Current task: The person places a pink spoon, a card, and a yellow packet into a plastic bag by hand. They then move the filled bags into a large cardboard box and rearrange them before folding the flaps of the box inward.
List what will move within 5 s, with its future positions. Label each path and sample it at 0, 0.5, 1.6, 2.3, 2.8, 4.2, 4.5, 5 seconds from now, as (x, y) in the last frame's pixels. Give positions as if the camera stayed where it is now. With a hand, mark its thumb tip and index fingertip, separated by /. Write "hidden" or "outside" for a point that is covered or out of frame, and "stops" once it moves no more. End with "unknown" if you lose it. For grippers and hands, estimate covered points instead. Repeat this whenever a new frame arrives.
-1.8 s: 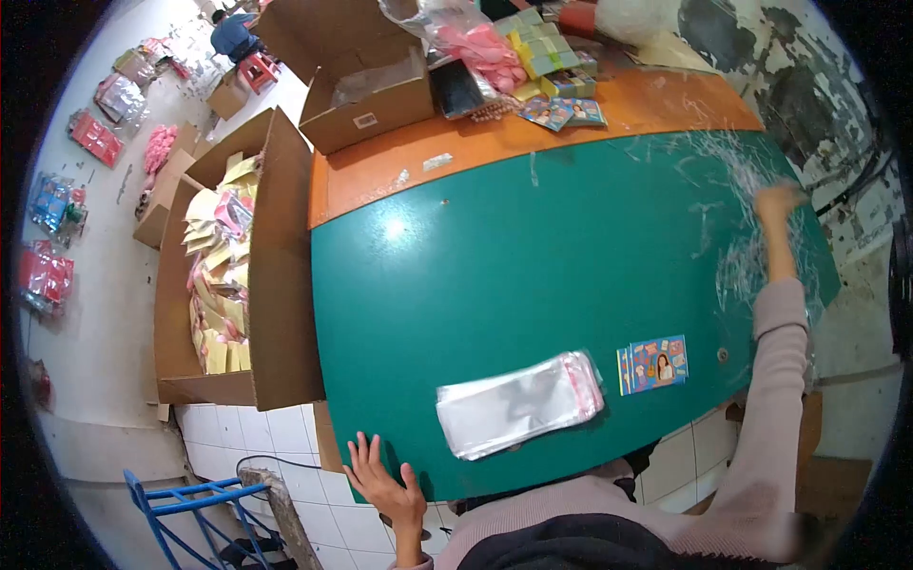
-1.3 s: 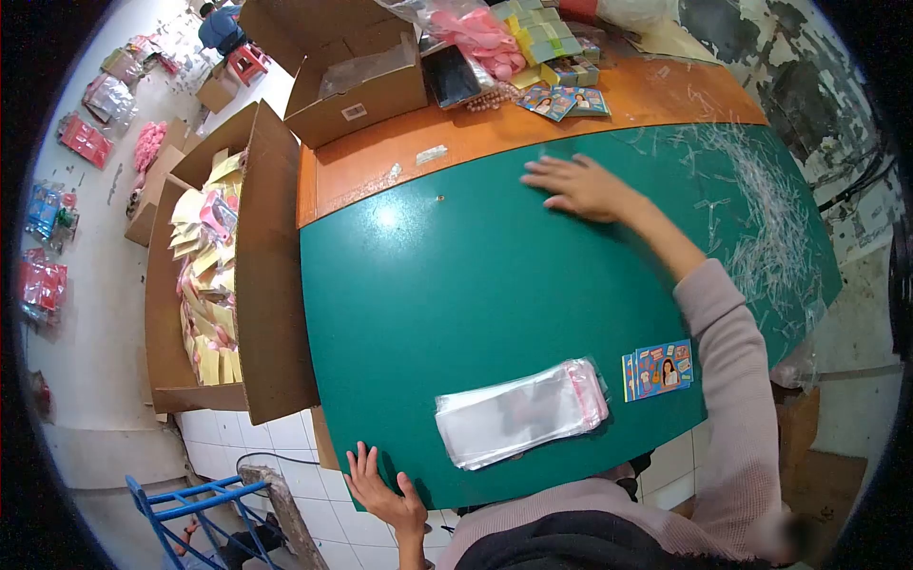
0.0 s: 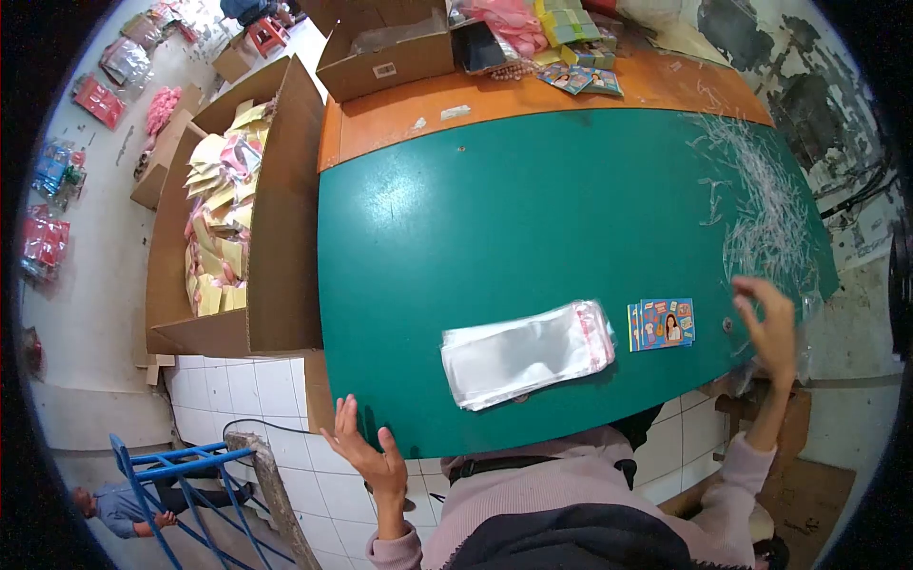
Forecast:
left hand: (384, 427)/(353, 402) (410, 414)/(372, 383) (413, 408)/(379, 386) (382, 415)/(370, 399) (381, 417)/(370, 400) (397, 416)/(372, 379) stops
right hand: (739, 305)/(740, 286) (608, 394)/(622, 393) (617, 409)/(632, 418) (614, 392)/(622, 403) (611, 392)/(620, 403) (620, 366)/(622, 388) stops

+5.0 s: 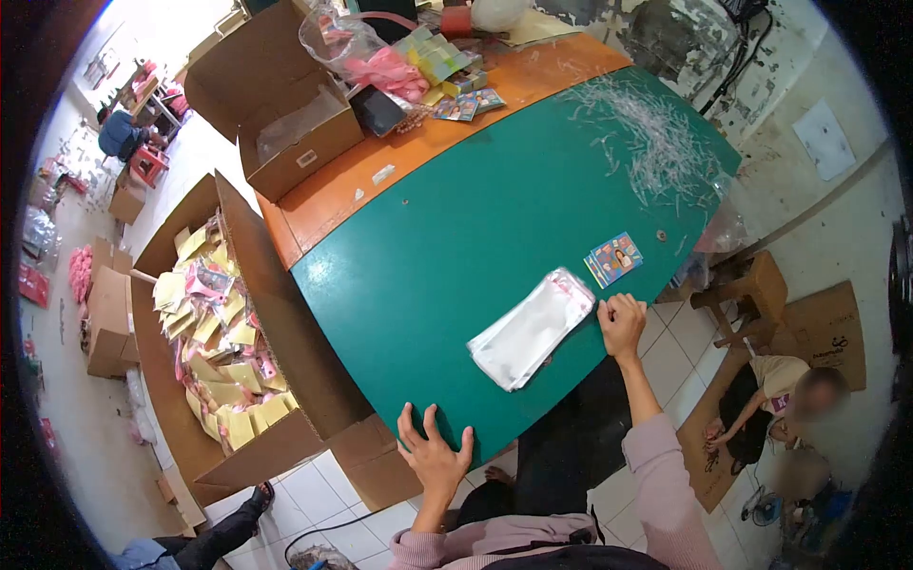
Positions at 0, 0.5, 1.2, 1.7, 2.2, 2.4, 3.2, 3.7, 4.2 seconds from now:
large cardboard box: (240, 342) (240, 342) (240, 342) (223, 363) (213, 359) (219, 355) (239, 332) (208, 291) (203, 283)
pile of bagged pink spoons with yellow packets: (217, 339) (217, 339) (217, 339) (217, 339) (217, 339) (217, 339) (229, 334) (267, 334) (250, 320)
left hand: (467, 432)/(431, 410) (458, 430)/(429, 413) (283, 405)/(253, 385) (308, 445)/(292, 442) (236, 511)/(244, 480) (201, 384)/(194, 355) (190, 206)/(190, 186) (195, 207)/(203, 203) (189, 205)/(199, 198)
right hand: (600, 303)/(612, 317) (601, 302)/(611, 316) (600, 301)/(609, 313) (535, 440)/(535, 443) (248, 478)/(294, 468) (265, 486)/(277, 482) (192, 267)/(212, 225) (230, 257)/(258, 238) (216, 243)/(239, 226)

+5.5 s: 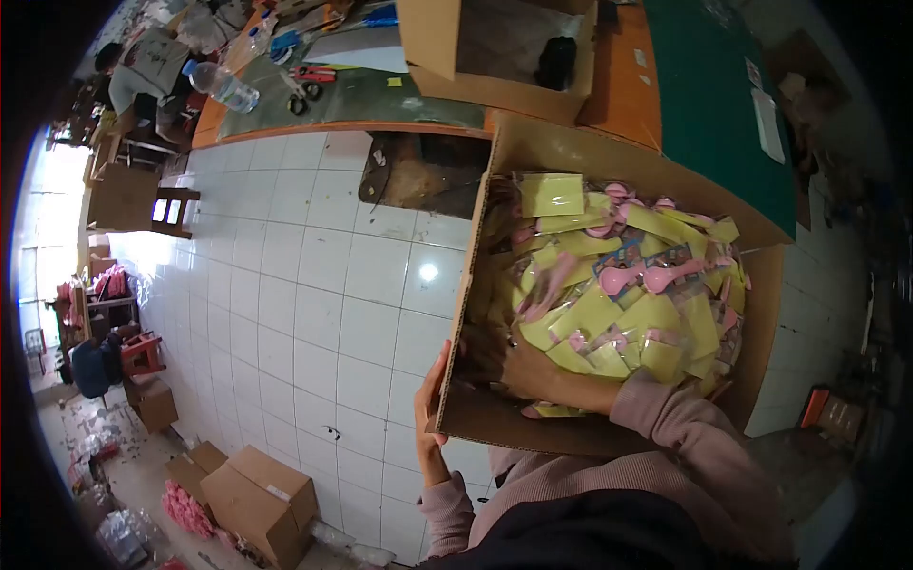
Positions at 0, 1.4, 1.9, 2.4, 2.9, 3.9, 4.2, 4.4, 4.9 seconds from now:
large cardboard box: (611, 288) (632, 301) (648, 305) (647, 301) (618, 313) (595, 289) stops
pile of bagged pink spoons with yellow packets: (613, 292) (631, 300) (686, 314) (667, 307) (690, 317) (615, 286) (635, 276) (626, 278) (608, 283)
left hand: (443, 441)/(435, 356) (548, 303)/(559, 265) (736, 214)/(747, 185) (727, 216)/(718, 202) (697, 217)/(681, 204) (661, 174)/(644, 163) (654, 182)/(651, 157) (552, 221)/(549, 187) (561, 209)/(543, 190)
right hand: (500, 388)/(473, 362) (641, 348)/(645, 312) (707, 261)/(722, 232) (693, 277)/(698, 254) (786, 291)/(786, 291) (606, 222)/(610, 204) (641, 225)/(646, 206) (596, 221)/(587, 186) (579, 214)/(570, 194)

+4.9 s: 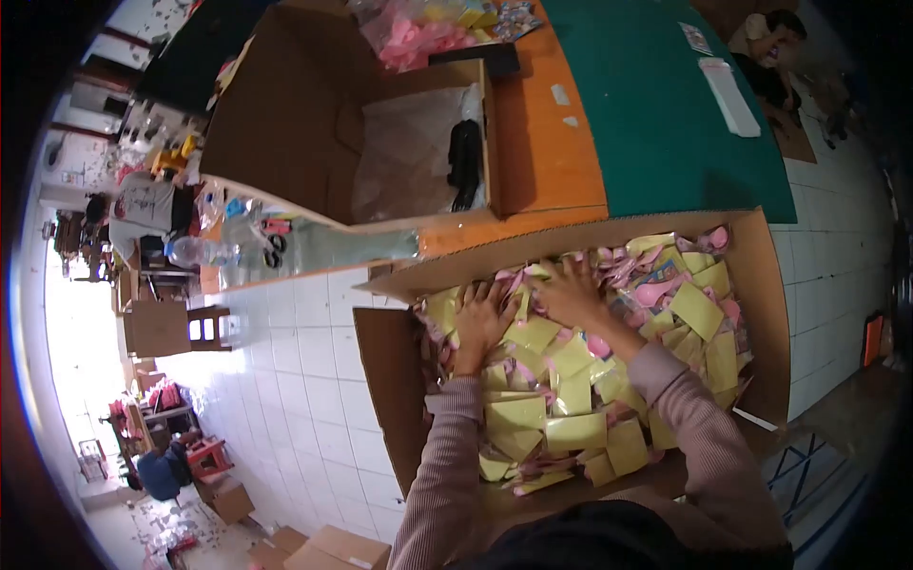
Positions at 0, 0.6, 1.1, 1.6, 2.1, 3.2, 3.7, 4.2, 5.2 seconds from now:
pile of bagged pink spoons with yellow packets: (582, 359) (584, 362) (568, 374) (569, 370) (572, 365) (562, 368) (572, 368) (581, 369) (597, 362)
left hand: (518, 302)/(499, 285) (488, 312)/(467, 290) (434, 405)/(379, 374) (390, 472)/(392, 466) (404, 468)/(401, 468) (402, 468)/(401, 467) (395, 465)/(390, 465) (474, 494)/(434, 479) (638, 467)/(659, 425)
right hand: (539, 298)/(528, 278) (491, 331)/(478, 298) (464, 424)/(448, 390) (481, 453)/(461, 418) (446, 433)/(435, 400) (440, 412)/(442, 390) (516, 488)/(498, 469) (541, 470)/(506, 459) (674, 447)/(643, 451)

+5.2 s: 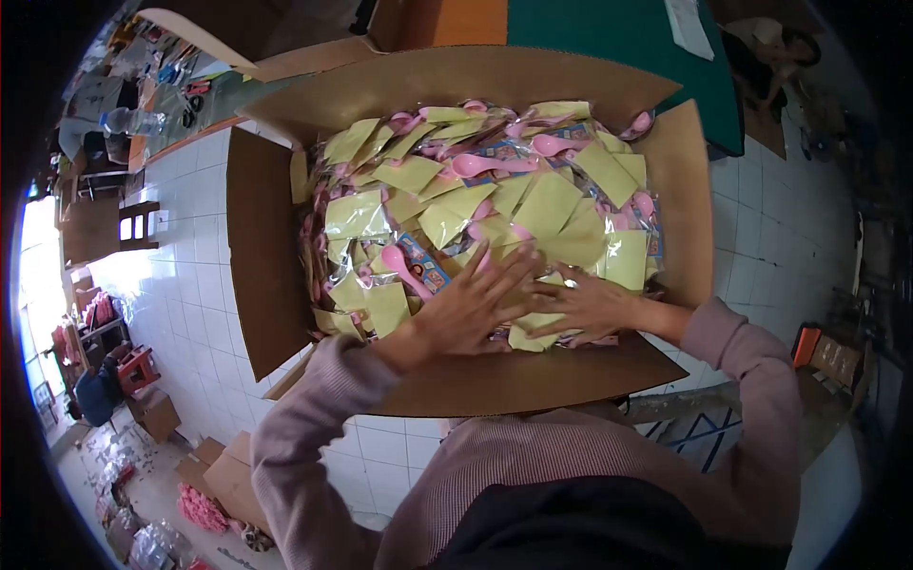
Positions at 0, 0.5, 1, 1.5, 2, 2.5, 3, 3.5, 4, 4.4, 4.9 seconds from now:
large cardboard box: (478, 228) (478, 228) (478, 228) (470, 223) (472, 221) (480, 220) (487, 223) (482, 224) (492, 216) (487, 224) (448, 229)
pile of bagged pink spoons with yellow packets: (482, 225) (498, 222) (495, 222) (481, 219) (485, 219) (515, 206) (497, 217) (491, 222) (499, 216) (496, 221) (448, 216)
left hand: (514, 351)/(544, 300) (504, 340)/(534, 308) (630, 321)/(645, 292) (625, 291)/(627, 267) (626, 206)/(624, 172) (654, 143)/(646, 122) (611, 167)/(603, 145) (595, 161)/(581, 131) (606, 279)/(622, 226) (602, 270)/(615, 219) (543, 213)/(540, 161)
right hand: (569, 346)/(528, 340) (560, 342)/(522, 338) (706, 266)/(731, 248) (678, 275)/(678, 293) (680, 279)/(682, 294) (685, 276)/(690, 292) (689, 273)/(695, 290) (674, 275)/(677, 282) (687, 272)/(691, 287) (689, 272)/(691, 282) (560, 230)/(568, 185)

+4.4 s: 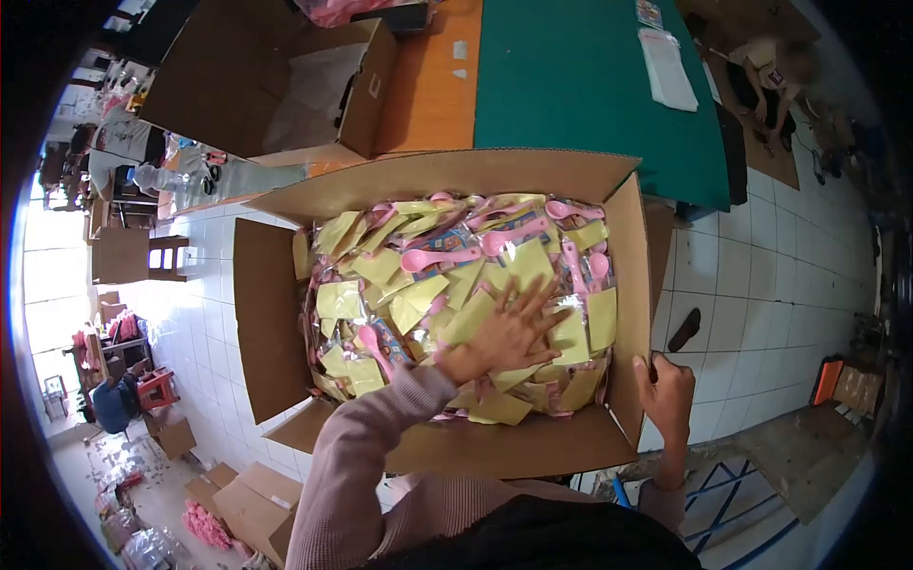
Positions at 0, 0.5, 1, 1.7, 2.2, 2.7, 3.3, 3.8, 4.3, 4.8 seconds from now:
large cardboard box: (451, 311) (422, 310) (420, 309) (436, 302) (416, 320) (407, 330) (410, 329) (409, 323) (409, 322) (431, 317)
pile of bagged pink spoons with yellow packets: (459, 308) (417, 303) (413, 303) (413, 303) (413, 303) (449, 302) (427, 313) (443, 302) (423, 307) (428, 315)
left hand: (555, 354)/(570, 306) (499, 302)/(496, 253) (223, 298)/(207, 277) (391, 321)/(392, 290) (389, 405)/(389, 381) (412, 474)/(420, 454) (411, 479)/(420, 461) (377, 474)/(384, 457) (368, 478)/(367, 451) (391, 420)/(402, 361)
right hand: (639, 359)/(645, 367) (516, 318)/(524, 274) (514, 313)/(514, 276) (486, 314)/(493, 267) (460, 399)/(448, 369) (448, 419)/(431, 407) (426, 439)/(417, 439) (381, 401)/(354, 396) (402, 436)/(373, 427) (416, 409)/(410, 360)

